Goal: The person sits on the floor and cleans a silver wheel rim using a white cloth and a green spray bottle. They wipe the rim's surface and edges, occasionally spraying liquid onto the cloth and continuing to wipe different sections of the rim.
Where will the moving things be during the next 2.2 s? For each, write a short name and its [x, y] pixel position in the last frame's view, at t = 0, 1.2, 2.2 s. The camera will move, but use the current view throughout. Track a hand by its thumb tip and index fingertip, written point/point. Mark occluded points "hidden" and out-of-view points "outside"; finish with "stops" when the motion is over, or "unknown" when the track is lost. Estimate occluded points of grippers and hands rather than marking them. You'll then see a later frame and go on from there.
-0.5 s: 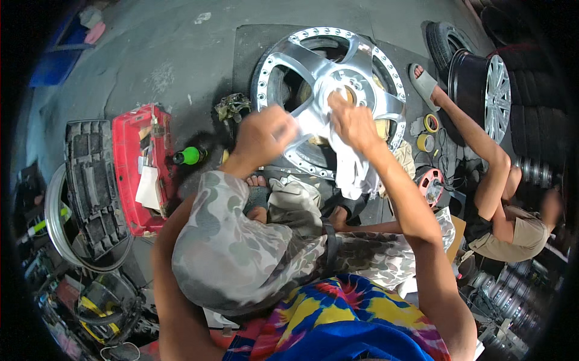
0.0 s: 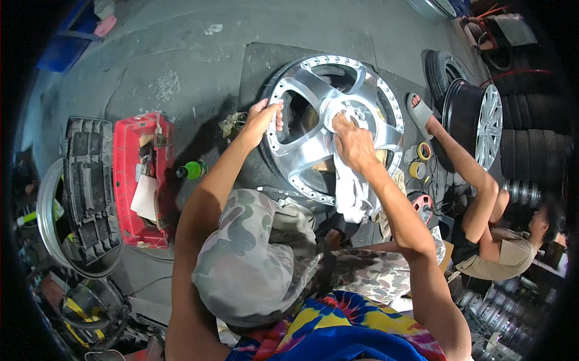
white cloth: [353, 182] [315, 155] [377, 197]
left hand: [283, 104]/[283, 104] [247, 125]/[284, 131] [282, 104]/[281, 111]
right hand: [340, 129]/[336, 119] [290, 133]/[286, 128] [384, 196]/[382, 181]

